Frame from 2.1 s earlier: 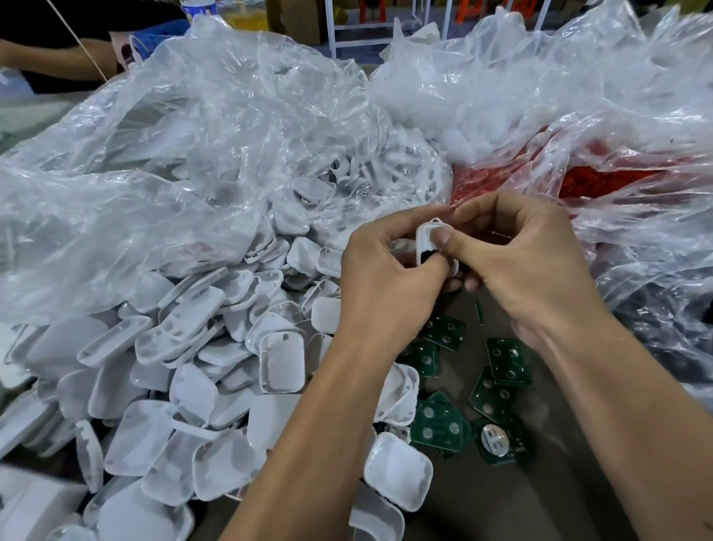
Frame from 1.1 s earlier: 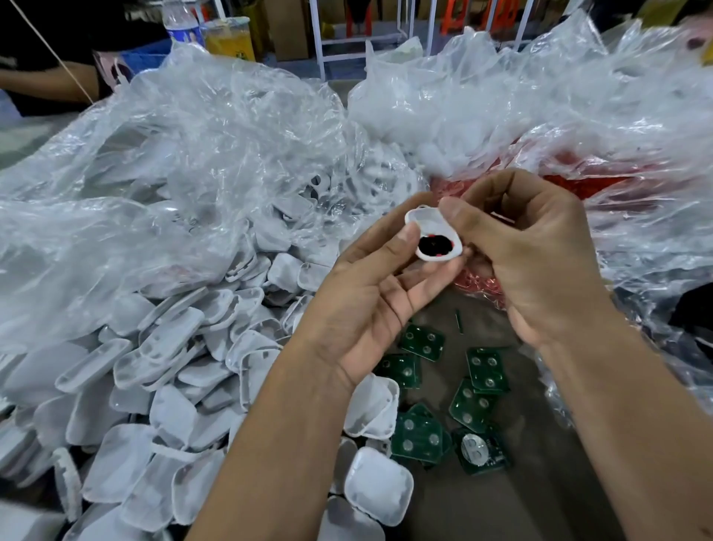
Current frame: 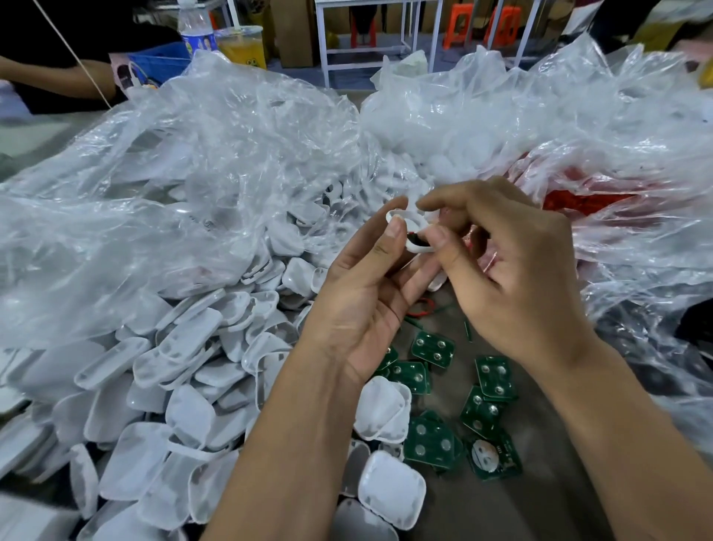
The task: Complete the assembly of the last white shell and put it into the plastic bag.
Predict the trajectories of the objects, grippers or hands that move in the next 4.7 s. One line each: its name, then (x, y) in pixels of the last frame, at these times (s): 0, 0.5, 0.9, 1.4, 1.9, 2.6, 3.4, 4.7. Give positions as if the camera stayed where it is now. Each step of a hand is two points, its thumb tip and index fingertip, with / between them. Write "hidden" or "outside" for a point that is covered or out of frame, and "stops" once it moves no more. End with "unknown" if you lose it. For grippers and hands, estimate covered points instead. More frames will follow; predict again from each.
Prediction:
white shell with loop and black button: (412, 229) (384, 212) (388, 216) (372, 214) (371, 213) (370, 214) (369, 215) (364, 213)
left hand: (399, 226)/(411, 207) (368, 216)/(388, 194) (377, 219)/(390, 190) (362, 214)/(372, 196) (359, 211)/(368, 189) (358, 211)/(364, 187) (356, 211)/(362, 188) (351, 212)/(358, 188)
right hand: (435, 221)/(426, 212) (479, 167)/(473, 148) (480, 152)/(480, 141) (486, 123)/(491, 129) (461, 171)/(461, 150) (476, 119)/(485, 143) (495, 118)/(493, 114) (513, 149)/(466, 134)

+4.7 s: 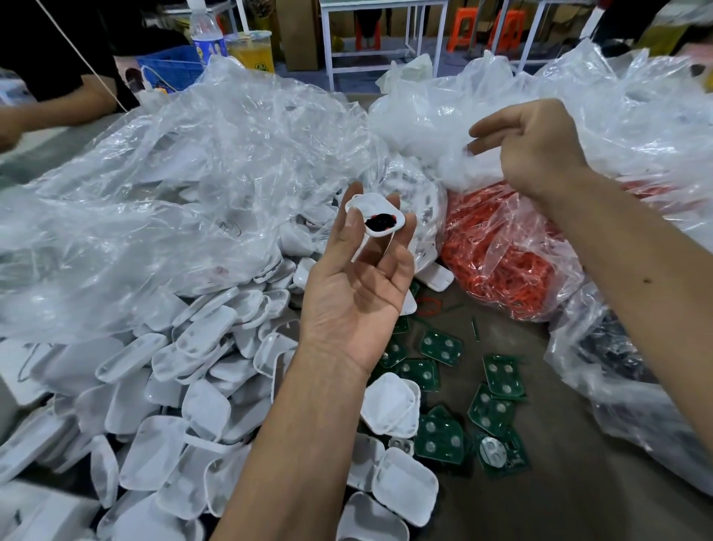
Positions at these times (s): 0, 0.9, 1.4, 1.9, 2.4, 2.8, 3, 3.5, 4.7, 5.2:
white shell with loop and black button: (375, 214) (357, 211) (362, 212) (436, 231) (446, 234) (445, 233) (446, 234) (446, 234) (417, 221) (363, 197)
translucent silicone pad: hidden (430, 272) (427, 260) (458, 210) (447, 225) (451, 227) (446, 230) (446, 234) (418, 221) (365, 197)
left hand: (363, 213)/(369, 190) (349, 213)/(347, 186) (356, 213)/(354, 186) (436, 246)/(429, 196) (446, 252)/(442, 200) (446, 251)/(441, 199) (449, 253)/(443, 200) (447, 253)/(443, 201) (412, 228)/(415, 196) (353, 203)/(359, 170)
right hand: (520, 152)/(474, 137) (425, 288)/(411, 238) (427, 270)/(423, 227) (467, 207)/(482, 187) (460, 213)/(468, 213) (469, 215)/(471, 220) (460, 212)/(462, 221) (449, 225)/(467, 219) (452, 218)/(436, 227) (393, 353)/(378, 338)

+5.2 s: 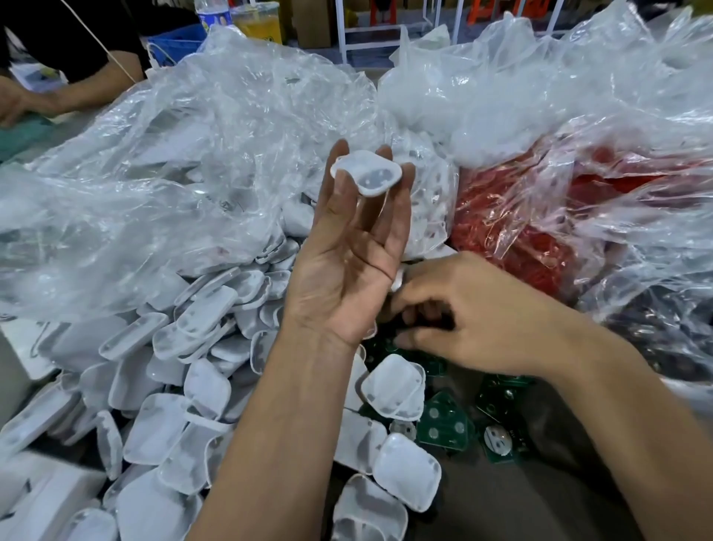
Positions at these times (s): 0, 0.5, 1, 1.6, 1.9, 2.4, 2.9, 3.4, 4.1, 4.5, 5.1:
white shell with loop and black button: (367, 173) (379, 177) (381, 179) (402, 186) (440, 206) (421, 195) (395, 188) (390, 187) (444, 216) (446, 225) (451, 227)
translucent silicone pad: (369, 173) (382, 177) (384, 179) (405, 186) (444, 206) (423, 194) (397, 185) (394, 186) (445, 215) (443, 225) hidden
green circuit board with coin battery: hidden hidden (494, 212) (480, 244) (524, 248) (481, 306) (489, 306) stops
green circuit board with coin battery: (447, 331) (447, 331) (447, 331) (447, 331) (447, 331) (443, 330) (462, 225) (455, 198) (479, 179) (475, 209) (456, 219)
left hand: (355, 180)/(363, 144) (368, 187)/(373, 149) (372, 186)/(374, 150) (395, 200)/(391, 169) (442, 227)/(422, 194) (420, 209)/(404, 176) (395, 201)/(389, 174) (391, 204)/(379, 175) (464, 241)/(420, 204) (475, 243)/(420, 200) (478, 236)/(423, 210)
right hand: (397, 337)/(382, 322) (389, 320)/(389, 315) (504, 180)/(512, 205) (467, 222)/(460, 220) (495, 193)/(475, 231) (431, 349)/(447, 313) (451, 233)/(462, 223) (455, 210)/(471, 199) (488, 178)/(511, 151) (487, 181)/(502, 180) (476, 191)/(488, 193)

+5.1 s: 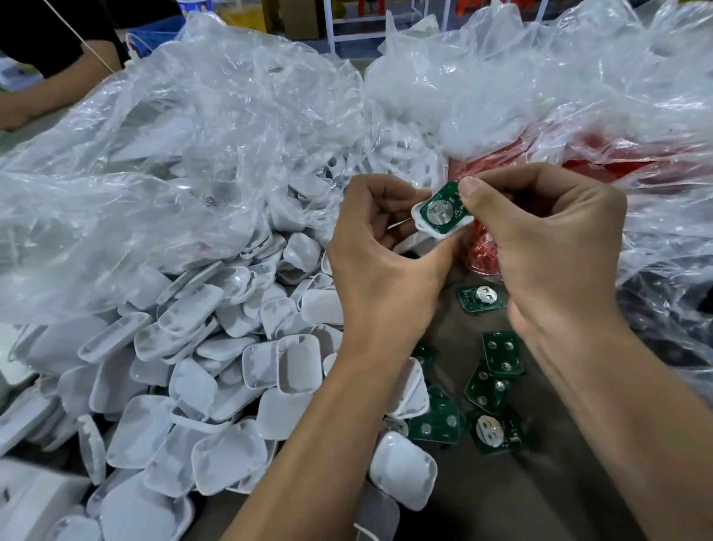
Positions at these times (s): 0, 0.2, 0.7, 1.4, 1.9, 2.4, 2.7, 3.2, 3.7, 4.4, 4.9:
white shell with loop and black button: (440, 219) (438, 219) (432, 221) (446, 217) (436, 215) (429, 228) (434, 214) (420, 210) (419, 210) (437, 197) (408, 181)
green circuit board with coin battery: (444, 210) (443, 211) (436, 216) (449, 218) (438, 216) (430, 228) (436, 215) (420, 212) (419, 212) (438, 195) (406, 180)
left hand: (468, 227)/(411, 201) (463, 229)/(410, 202) (459, 235)/(407, 207) (466, 244)/(418, 198) (438, 222)/(430, 218) (429, 222)/(420, 201) (426, 224)/(415, 201) (412, 215)/(407, 191) (410, 213)/(408, 192) (412, 191)/(448, 197) (386, 180)/(418, 179)
right hand: (465, 181)/(477, 183) (465, 179)/(473, 183) (453, 191)/(457, 192) (458, 214)/(467, 214) (448, 210)/(456, 207) (442, 225)/(446, 225) (445, 212)/(459, 214) (435, 211)/(459, 223) (432, 206)/(432, 211) (463, 177)/(447, 172) (488, 157)/(455, 161)

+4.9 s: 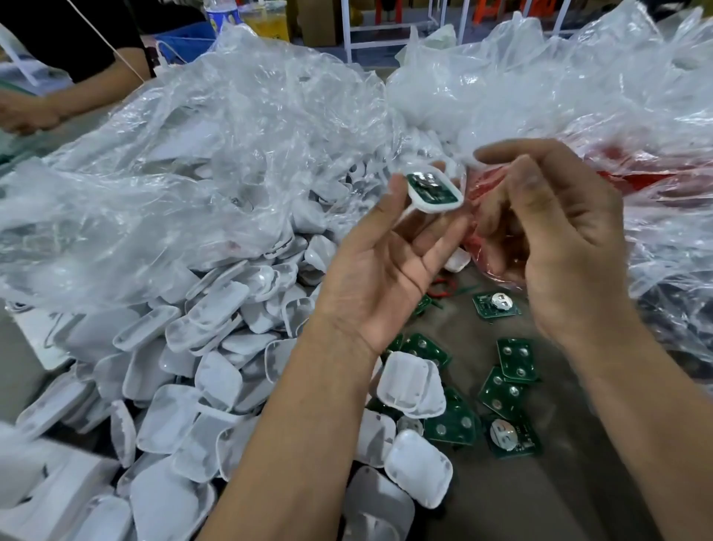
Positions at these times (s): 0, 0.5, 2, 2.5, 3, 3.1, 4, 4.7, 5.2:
white shell with loop and black button: (430, 189) (336, 165) (352, 178) (366, 177) (407, 188) (415, 191) (456, 213) (451, 236) (447, 238)
green circuit board with coin battery: (430, 187) (336, 163) (352, 176) (366, 174) (409, 186) (419, 189) hidden hidden hidden
white shell back cover: (402, 380) (401, 381) (433, 251) (444, 246) (480, 182) (479, 187) (465, 208) (453, 233) (450, 235)
left hand: (409, 187)/(440, 187) (314, 162)/(357, 154) (333, 170)/(368, 162) (353, 175)/(367, 162) (393, 195)/(406, 176) (402, 200)/(411, 175) (450, 242)/(447, 192) (433, 221)/(437, 219) (432, 228)/(432, 226)
right hand: (510, 167)/(477, 170) (378, 395)/(389, 352) (432, 243)/(417, 201) (446, 234)/(456, 223) (490, 221)/(476, 167) (474, 231)/(477, 164) (481, 239)/(462, 184) (444, 259)/(444, 205) (457, 218)/(450, 211)

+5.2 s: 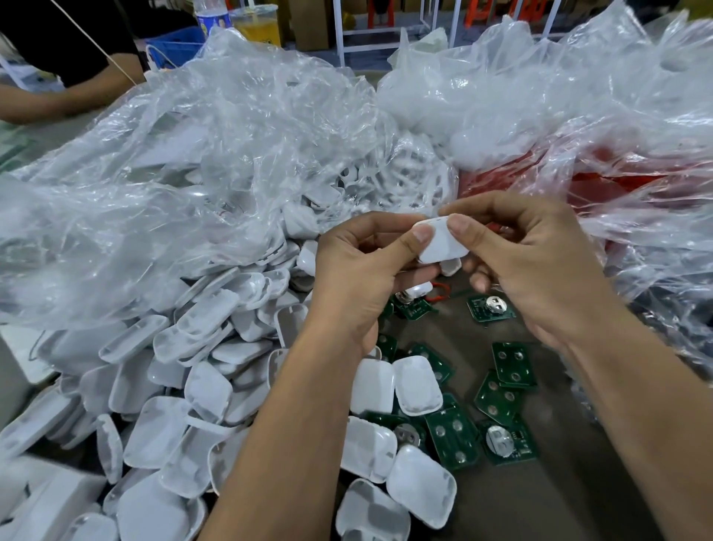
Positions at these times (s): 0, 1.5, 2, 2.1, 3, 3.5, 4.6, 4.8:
white shell with loop and black button: (440, 242) (435, 258) (435, 259) (436, 258) (440, 237) (435, 239) (437, 229) (434, 229)
white shell back cover: (442, 239) (435, 254) (436, 256) (437, 255) (443, 234) (437, 236) (439, 226) (435, 227)
left hand: (425, 232)/(424, 230) (432, 254)/(424, 249) (433, 263)/(421, 250) (435, 264)/(421, 250) (432, 226)/(435, 227) (426, 245)/(414, 239) (432, 251)/(417, 239) (414, 230)/(434, 235)
right hand: (449, 221)/(442, 214) (443, 238)/(438, 237) (440, 245)/(437, 243) (439, 244)/(436, 244) (451, 228)/(447, 225) (440, 234)/(443, 227) (446, 227)/(455, 217) (450, 225)/(444, 220)

